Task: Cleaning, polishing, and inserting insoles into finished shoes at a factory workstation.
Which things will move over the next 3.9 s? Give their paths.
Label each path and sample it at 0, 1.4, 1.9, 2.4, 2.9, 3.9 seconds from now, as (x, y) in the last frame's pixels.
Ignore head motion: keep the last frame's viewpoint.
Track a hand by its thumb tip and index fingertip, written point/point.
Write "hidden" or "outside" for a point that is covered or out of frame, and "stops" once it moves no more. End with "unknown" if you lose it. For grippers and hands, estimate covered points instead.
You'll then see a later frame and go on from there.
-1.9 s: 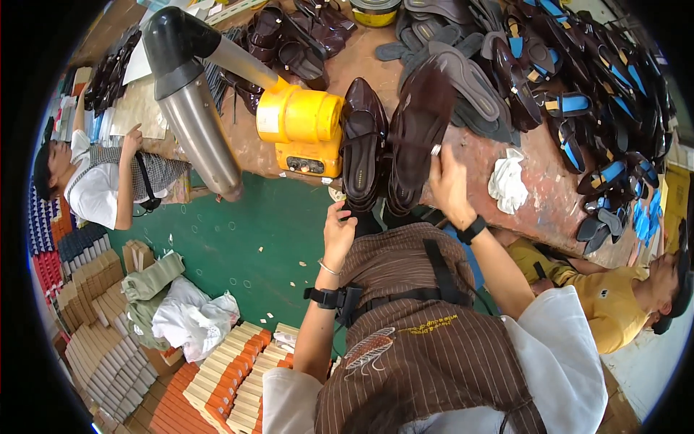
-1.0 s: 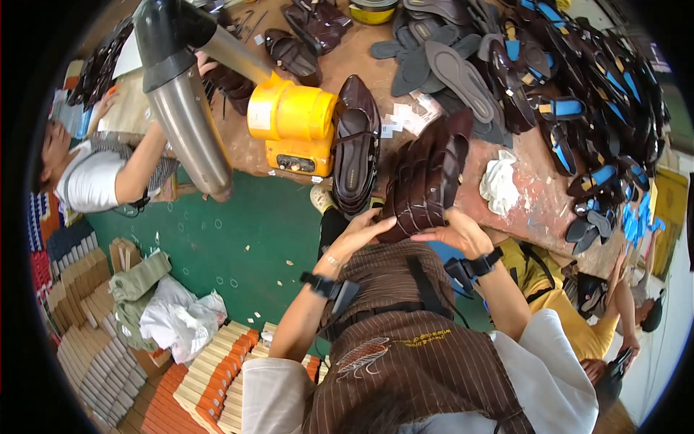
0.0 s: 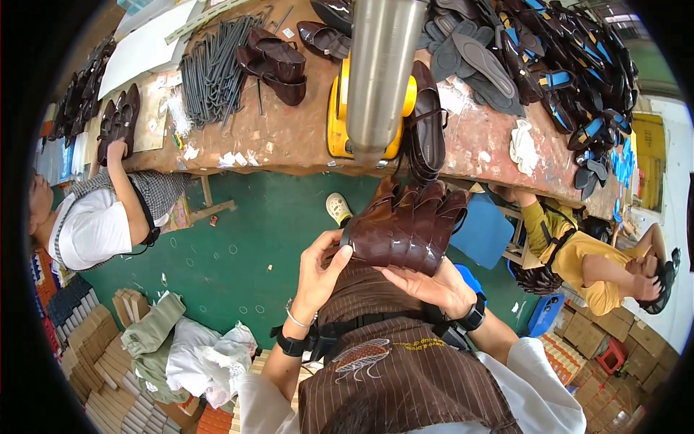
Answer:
stack of four burgundy shoes: (403, 226) (331, 218) (317, 228) (301, 226) (362, 220) (341, 211)
left hand: (351, 246)/(352, 235) (279, 268)/(276, 246) (251, 272)/(268, 253) (291, 243)/(317, 233) (341, 218)/(368, 210) (315, 215)/(340, 200)
right hand: (417, 237)/(389, 240) (356, 231)/(326, 235) (332, 256)/(316, 255) (341, 283)/(347, 263) (499, 248)/(491, 234) (480, 257)/(479, 239)

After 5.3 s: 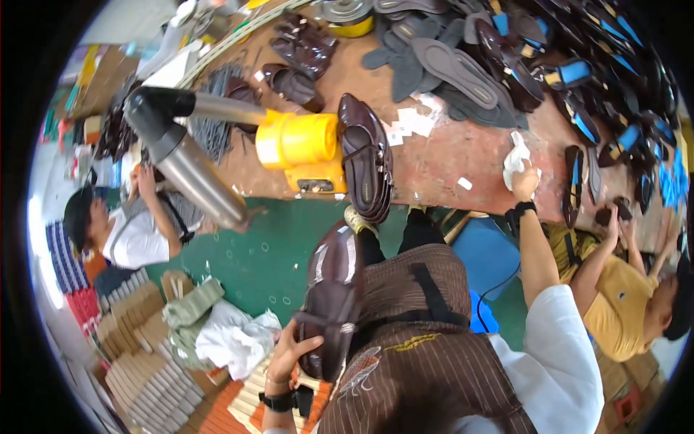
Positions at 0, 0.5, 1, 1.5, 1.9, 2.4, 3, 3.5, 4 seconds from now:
stack of four burgundy shoes: (331, 298) (440, 246) (402, 285) (392, 293) (397, 296) (386, 321) (420, 289) (390, 273) (331, 263)
white cloth: (516, 161) (392, 280) (457, 220) (502, 212) (361, 315) (396, 282) (498, 243) (479, 159) (416, 248)
left hand: (318, 339)/(310, 315) (402, 305)/(383, 255) (391, 318)/(371, 265) (367, 308)/(373, 263) (336, 255)/(379, 268) (343, 278)/(376, 277) (406, 326)/(378, 258) (371, 316)/(360, 276) (323, 303)/(355, 288)
right hand: (512, 168)/(520, 156) (427, 291)/(420, 272) (469, 251)/(464, 211) (485, 217)/(482, 200) (408, 310)/(380, 310) (431, 294)/(406, 283) (507, 261)/(512, 258) (479, 156)/(485, 141) (408, 257)/(407, 235)

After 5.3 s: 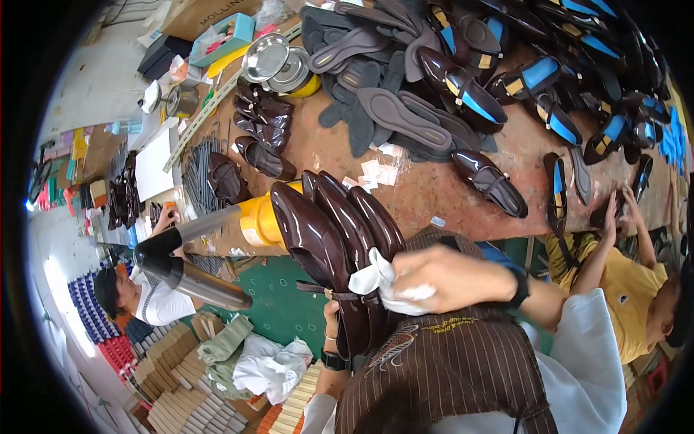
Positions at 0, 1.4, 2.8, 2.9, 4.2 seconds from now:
stack of four burgundy shoes: (338, 255) (242, 150) (253, 149) stops
larger stack of burgundy shoes: (338, 212) (338, 212) (341, 196) (345, 201) (378, 274)
white cloth: (385, 282) (449, 210) (468, 211) stops
single burgundy strap shoe: (490, 182) (490, 182) (332, 165) (332, 178) hidden
left hand: (326, 293)/(354, 279) (235, 163)/(230, 165) (355, 235)/(346, 221) (350, 235)/(347, 222) (347, 331)/(334, 295)
right hand: (409, 287)/(405, 276) (455, 210)/(455, 202) (351, 228)/(352, 191) (355, 233)/(358, 198) (409, 277)/(392, 279)

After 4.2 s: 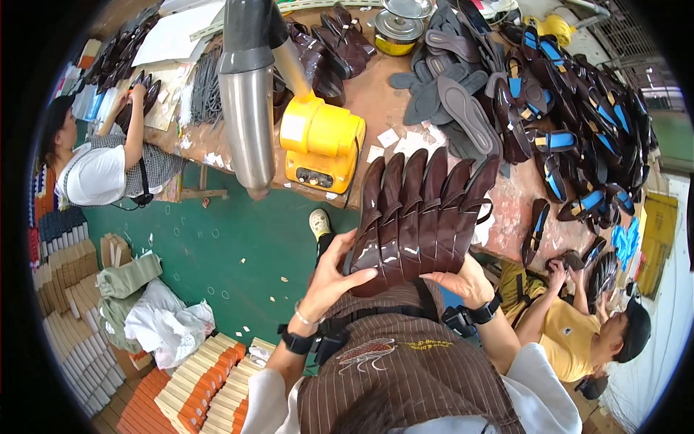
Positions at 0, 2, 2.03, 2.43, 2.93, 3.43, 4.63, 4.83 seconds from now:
larger stack of burgundy shoes: (418, 222) (260, 239) (259, 239) (242, 241) (241, 254) (206, 220) (292, 244) (293, 236)
left hand: (379, 271)/(359, 231) (194, 275)/(210, 254) (193, 276)/(209, 255) (181, 288)/(200, 271) (176, 279)/(203, 274) (209, 269)/(227, 254) (264, 246)/(290, 244) (265, 243)/(291, 238)
right hand: (444, 236)/(421, 236) (293, 251)/(273, 246) (291, 250)/(272, 246) (270, 251)/(254, 248) (253, 269)/(249, 265) (218, 286)/(245, 255) (396, 310)/(401, 300) (398, 307)/(402, 297)

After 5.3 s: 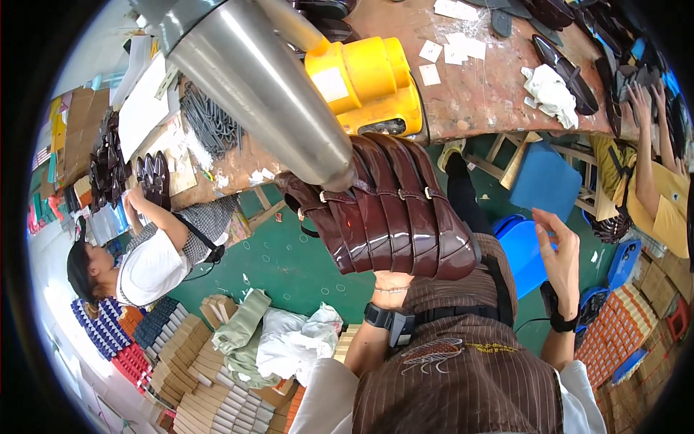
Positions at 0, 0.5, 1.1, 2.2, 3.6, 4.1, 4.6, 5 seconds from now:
larger stack of burgundy shoes: (385, 212) (359, 216) (332, 221) (423, 215) (497, 71) (492, 76) (498, 76) (502, 82)
white cloth: (551, 94) (551, 94) (551, 94) (551, 94) (544, 75) (514, 68) (489, 96) (472, 73)
left hand: (369, 234)/(392, 209) (361, 231)/(371, 203) (316, 241)/(337, 208) (387, 225)/(437, 207) (492, 116)/(458, 68) (484, 118)/(452, 74) (479, 112)/(454, 79) (481, 116)/(457, 81)
right hand: (540, 226)/(537, 212) (530, 228)/(525, 212) (511, 230)/(507, 213) (516, 234)/(513, 216) (545, 84)/(553, 70) (505, 82)/(502, 58) (489, 102)/(478, 77) (479, 94)/(468, 75)

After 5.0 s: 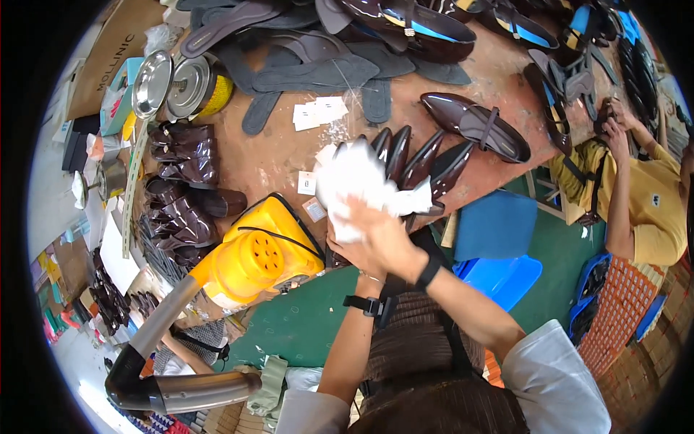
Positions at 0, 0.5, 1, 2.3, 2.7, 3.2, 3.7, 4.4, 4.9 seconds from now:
larger stack of burgundy shoes: (396, 179) (386, 190) (390, 185) (339, 209) (324, 219) (338, 220) (331, 222) (345, 209) (354, 190)
white cloth: (358, 187) (363, 261) (425, 214) (388, 236) (395, 212) (435, 227) (429, 236) (405, 275) (425, 277)
left hand: (384, 221)/(344, 202) (316, 232)/(310, 209) (395, 222)/(341, 193) (356, 254)/(347, 238) (355, 261)/(346, 246) (347, 261)/(336, 236) (339, 265)/(324, 240) (356, 254)/(345, 235) (382, 231)/(359, 212)
right hand: (362, 225)/(345, 206) (368, 291)/(350, 285) (415, 226)/(417, 200) (386, 259)/(373, 241) (382, 233)/(377, 215) (419, 243)/(406, 228) (415, 236)/(410, 221) (393, 272)/(388, 250) (439, 241)/(433, 240)

